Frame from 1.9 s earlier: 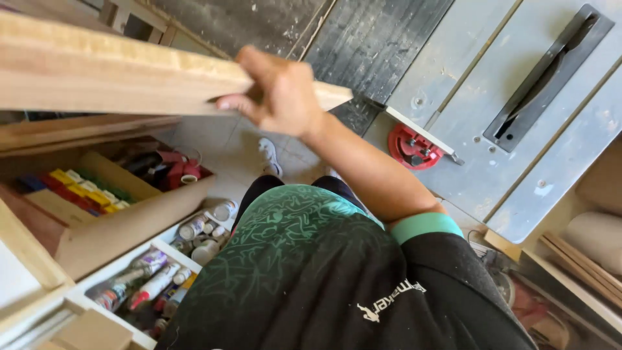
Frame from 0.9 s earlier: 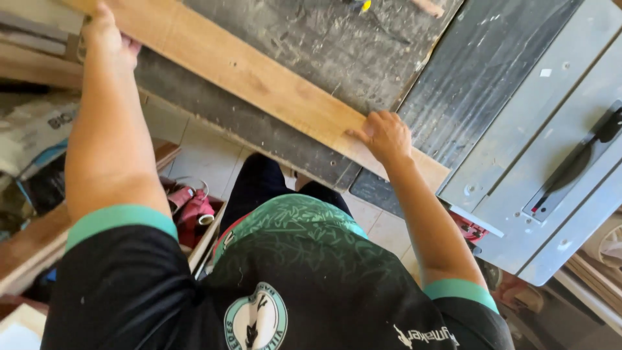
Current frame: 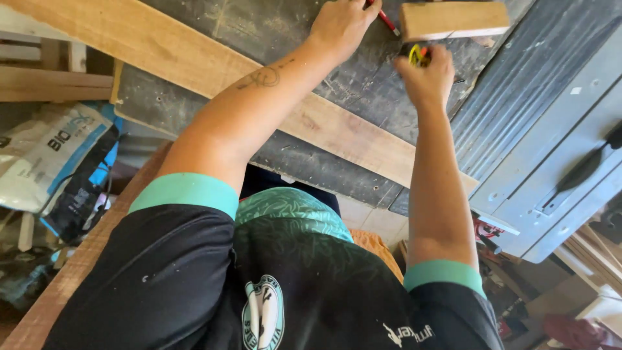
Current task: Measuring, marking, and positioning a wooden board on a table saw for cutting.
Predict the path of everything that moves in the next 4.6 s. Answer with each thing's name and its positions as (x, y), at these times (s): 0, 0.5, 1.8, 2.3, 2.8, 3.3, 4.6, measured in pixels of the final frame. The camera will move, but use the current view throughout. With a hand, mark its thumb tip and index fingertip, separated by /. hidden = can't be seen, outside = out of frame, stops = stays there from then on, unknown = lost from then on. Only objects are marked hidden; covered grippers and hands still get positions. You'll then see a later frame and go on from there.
red pencil: (382, 17) (370, 57) (124, 148) (133, 167) (199, 140) (346, 169) (449, 161)
yellow and black tape measure: (417, 54) (386, 135) (239, 45) (206, 30) (349, 103) (468, 187) (475, 184)
left hand: (360, 18)/(374, 4) (358, 60)/(360, 63) (158, 143)/(151, 149) (162, 164)/(160, 169) (219, 140)/(217, 143) (354, 163)/(346, 169) (448, 166)/(450, 168)
right hand: (399, 63)/(420, 57) (378, 143)/(385, 125) (214, 42)/(218, 44) (180, 23)/(179, 31) (333, 103)/(336, 108) (458, 183)/(454, 187) (473, 181)/(467, 182)

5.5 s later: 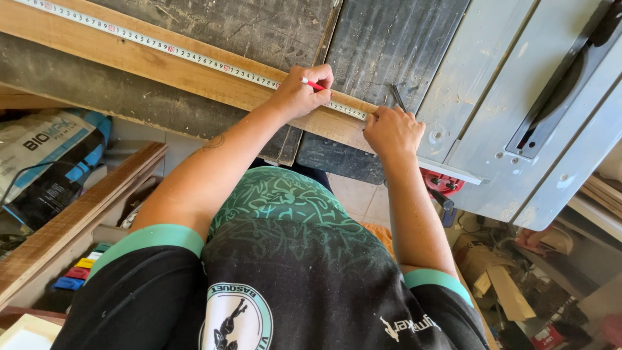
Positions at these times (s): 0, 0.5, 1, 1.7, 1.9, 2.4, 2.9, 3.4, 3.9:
long wooden board: (165, 60) (165, 60) (165, 60) (165, 60) (165, 60) (186, 68) (215, 67) (231, 36) (242, 69)
red pencil: (315, 86) (296, 109) (166, 113) (226, 51) (200, 16) outside hidden hidden hidden
yellow and black tape measure: (381, 120) (372, 128) (302, 137) (266, 42) outside outside stops
left hand: (329, 94)/(325, 95) (321, 122)/(316, 130) (173, 99)/(196, 100) (246, 43)/(256, 39) outside outside (188, 93)/(199, 36) (204, 86)/(208, 20) (313, 125)/(330, 83)
right hand: (371, 114)/(376, 121) (358, 125)/(360, 131) (289, 139)/(286, 136) (261, 40)/(265, 30) (232, 29)/outside (274, 126)/(275, 68) (301, 132)/(319, 85) (430, 201)/(452, 205) (433, 198)/(444, 195)

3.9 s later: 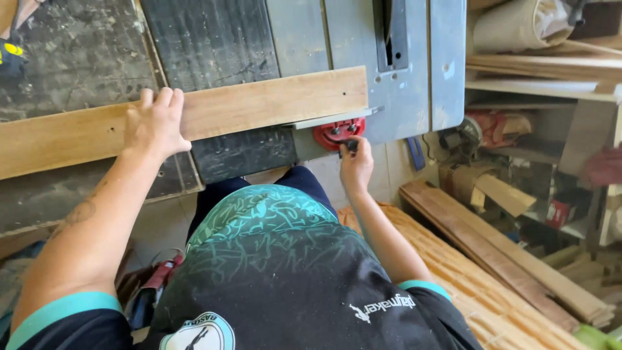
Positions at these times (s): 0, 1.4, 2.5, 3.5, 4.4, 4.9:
long wooden board: (117, 130) (189, 122) (179, 124) (186, 110) (195, 101) (196, 98)
red miter gauge: (339, 132) (335, 134) (328, 135) (336, 124) (331, 118) (331, 117)
left hand: (189, 142)/(177, 98) (277, 128)/(285, 77) (260, 134)/(266, 80) (276, 123)/(304, 67) (305, 126)/(316, 52) (308, 117)/(321, 56)
right hand: (342, 146)/(349, 138) (349, 152)/(345, 136) (340, 147)/(336, 147) (338, 147)/(349, 124) (333, 136)/(345, 112) (335, 131)/(344, 109)

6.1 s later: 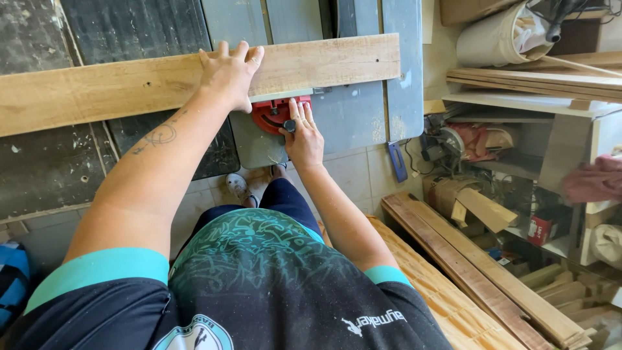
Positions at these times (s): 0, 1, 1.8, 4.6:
long wooden board: (155, 85) (143, 66) (140, 56) (124, 42)
red miter gauge: (280, 112) (277, 99) (275, 90) (271, 77)
left hand: (250, 110)/(260, 48) (248, 97)/(257, 32) (246, 86)/(253, 19) (241, 77)/(239, 8)
right hand: (284, 128)/(293, 100) (282, 115)/(292, 87) (281, 106)/(291, 78) (309, 106)/(313, 95)

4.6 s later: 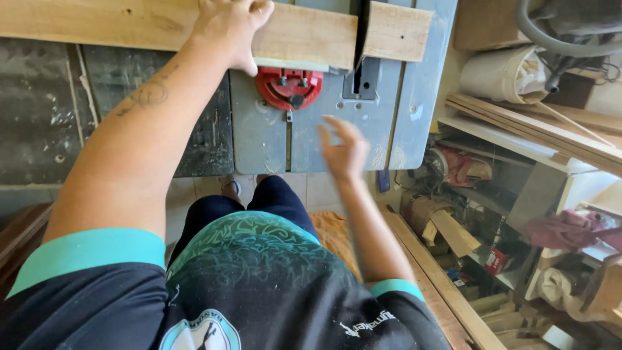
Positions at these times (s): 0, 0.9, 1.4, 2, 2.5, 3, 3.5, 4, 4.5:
long wooden board: (136, 21) (130, 94) outside (27, 84) (123, 166) outside outside (489, 321) (478, 301)
red miter gauge: (290, 86) (301, 143) (288, 146) (293, 147) stops
short wooden offcut: (398, 32) (443, 86) (94, 15) hidden hidden hidden hidden hidden hidden
left hand: (258, 80)/(270, 6) (299, 141)/(293, 110) (150, 40)/(134, 28) (99, 126)/(67, 58) (65, 211)/(58, 126) (270, 288)/(305, 255) (303, 238)/(316, 221) (347, 235)/(348, 218) (390, 263)/(384, 246)
right hand: (322, 123)/(329, 113) (421, 130)/(452, 100) (272, 170)/(283, 132) (207, 199)/(214, 188) (241, 239)/(251, 222) (402, 345)/(394, 325) (455, 340)/(445, 342) (482, 310)/(463, 301) (465, 289)/(447, 285)

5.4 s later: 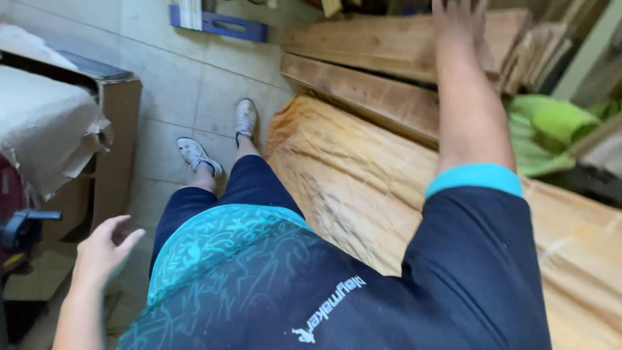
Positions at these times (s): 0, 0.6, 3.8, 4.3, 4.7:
long wooden board: (408, 47) (389, 53) hidden hidden hidden
right hand: (424, 73)/(436, 2) (417, 97)/(432, 27) outside outside outside

